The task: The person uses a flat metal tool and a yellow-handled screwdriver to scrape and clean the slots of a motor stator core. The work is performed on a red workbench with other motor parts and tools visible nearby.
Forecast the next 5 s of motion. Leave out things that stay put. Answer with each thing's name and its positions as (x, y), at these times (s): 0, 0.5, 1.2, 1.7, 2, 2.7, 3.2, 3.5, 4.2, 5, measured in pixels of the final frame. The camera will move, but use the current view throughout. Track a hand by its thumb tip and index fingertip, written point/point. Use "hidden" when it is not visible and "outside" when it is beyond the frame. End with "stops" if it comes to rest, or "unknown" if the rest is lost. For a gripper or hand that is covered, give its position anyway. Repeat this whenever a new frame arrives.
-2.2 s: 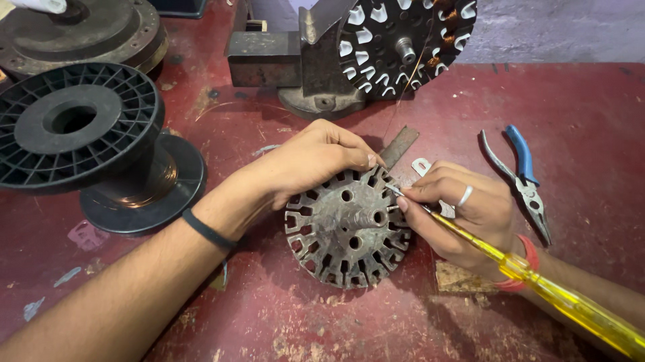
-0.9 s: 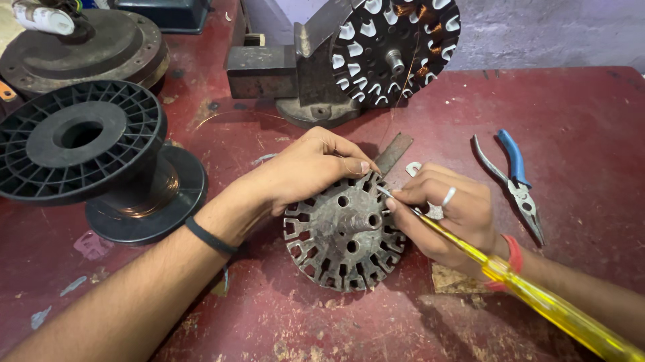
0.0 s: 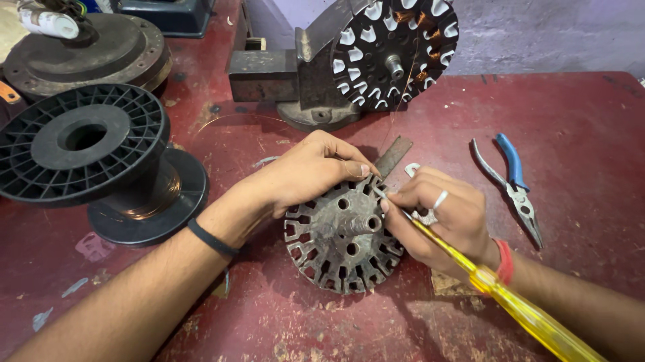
yellow-handled screwdriver: (484, 279) (473, 291) (476, 275) (481, 274) (476, 284) (483, 266) (489, 262) (493, 264) (497, 261) (488, 273)
right hand: (387, 206)/(398, 206) (383, 208)/(394, 211) (383, 197)/(396, 202) (383, 195)/(397, 200) (379, 198)/(392, 201) (384, 190)/(397, 196) (384, 195)/(399, 197) (388, 195)/(400, 198) (385, 197)/(398, 199) (383, 201)/(394, 200)

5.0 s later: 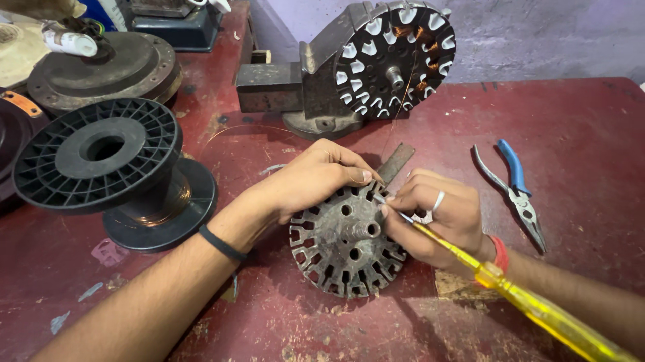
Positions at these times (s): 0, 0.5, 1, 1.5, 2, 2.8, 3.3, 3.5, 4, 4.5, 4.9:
yellow-handled screwdriver: (490, 276) (494, 257) (492, 265) (492, 266) (493, 269) (519, 216) (528, 169) (527, 180) (529, 186) (525, 202) (524, 220)
left hand: (369, 178)/(379, 185) (367, 178)/(378, 185) (366, 178)/(379, 186) (367, 178)/(379, 186) (368, 178)/(380, 186) (370, 188)/(390, 177) (378, 193)/(389, 181) (378, 208)/(388, 180) (386, 215)/(392, 185) stops
right hand: (386, 206)/(397, 205) (388, 202)/(400, 201) (389, 199)/(401, 202) (389, 201)/(400, 202) (389, 200)/(402, 203) (414, 170)/(412, 156) (408, 182)/(405, 189) (405, 192)/(403, 190) (408, 190)/(406, 191) (402, 194)/(405, 196) (400, 197)/(405, 199)

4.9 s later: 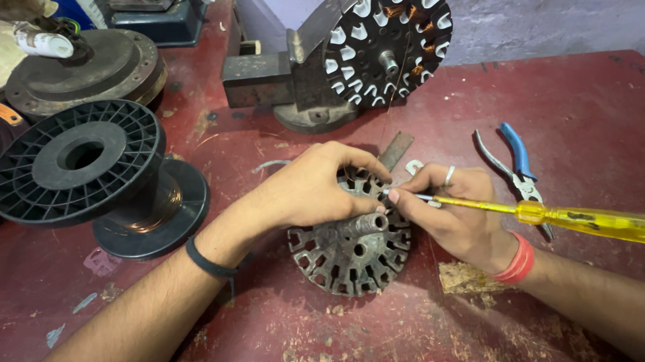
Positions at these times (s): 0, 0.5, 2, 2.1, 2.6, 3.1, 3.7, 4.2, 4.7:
yellow-handled screwdriver: (529, 212) (521, 241) (512, 258) (516, 244) (510, 247) (514, 241) (512, 250) (509, 237) (505, 275)
left hand: (382, 214)/(386, 181) (379, 211)/(389, 176) (379, 210)/(378, 178) (380, 209)/(379, 177) (378, 209)/(378, 178) (378, 210)/(378, 179) (356, 210)/(384, 178) (356, 208)/(383, 179) (351, 198)/(384, 180)
right hand: (398, 193)/(403, 195) (394, 196)/(403, 200) (394, 192)/(402, 196) (394, 191)/(403, 196) (392, 190)/(402, 196) (394, 186)/(402, 193) (384, 206)/(396, 205) (386, 196)/(399, 200) (377, 218)/(395, 222)

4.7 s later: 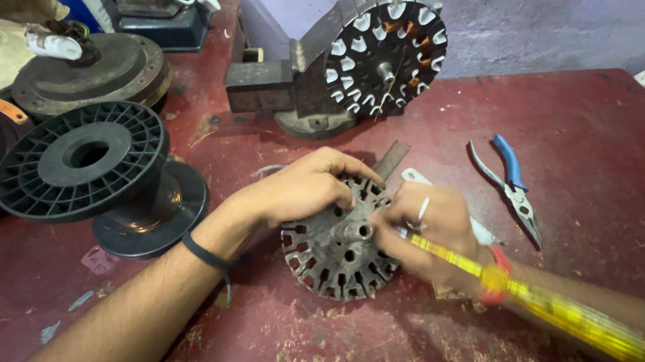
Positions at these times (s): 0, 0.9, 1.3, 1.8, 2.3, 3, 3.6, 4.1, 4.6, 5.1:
yellow-handled screwdriver: (496, 280) (507, 259) (504, 286) (507, 282) (601, 181) (471, 142) (467, 168) stops
flat metal hacksaw blade: (415, 178) (415, 178) (415, 178) (415, 178) (415, 178) (415, 178) (444, 204) (451, 216) (452, 157) (427, 155)
left hand: (349, 203)/(381, 186) (363, 177)/(377, 184) (363, 177)/(377, 185) (358, 179)/(375, 183) (359, 177)/(378, 178) (365, 191)/(380, 184) (366, 192)/(382, 183) (358, 172)/(372, 170) (362, 179)/(367, 183) (363, 183)/(369, 183)
right hand: (374, 222)/(391, 227) (378, 212)/(392, 217) (377, 211)/(394, 219) (376, 209)/(390, 214) (469, 148)/(468, 132) (473, 158)/(473, 132) (447, 215)/(445, 179) (463, 221)/(456, 207) (428, 176)/(441, 148) (388, 195)/(383, 190)

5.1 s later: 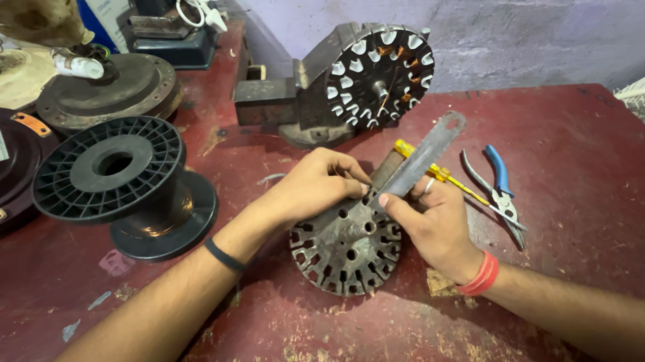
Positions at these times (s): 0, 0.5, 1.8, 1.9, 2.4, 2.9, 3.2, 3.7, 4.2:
flat metal hacksaw blade: (419, 162) (427, 157) (434, 159) (427, 177) (434, 176) (437, 176) (432, 188) (436, 186) (439, 178)
right hand: (386, 199)/(381, 195) (389, 198)/(382, 199) (385, 202)/(380, 204) stops

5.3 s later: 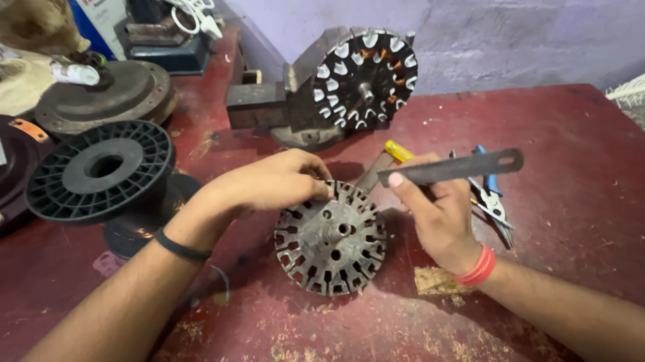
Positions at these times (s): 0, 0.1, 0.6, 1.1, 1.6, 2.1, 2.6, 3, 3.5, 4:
flat metal hacksaw blade: (450, 169) (447, 176) (423, 174) (413, 171) (408, 171) (409, 175) (419, 176) (415, 190) (420, 181) (420, 184)
left hand: (327, 193)/(329, 189) (335, 192)/(340, 188) (348, 193)/(365, 190) (348, 195)/(364, 193) stops
right hand: (397, 180)/(394, 180) (393, 184)/(392, 185) (382, 201)/(374, 206) (370, 211)/(367, 214) (366, 214)/(360, 216) (364, 217)/(363, 224) (370, 214)/(366, 222) (371, 213)/(367, 221) stops

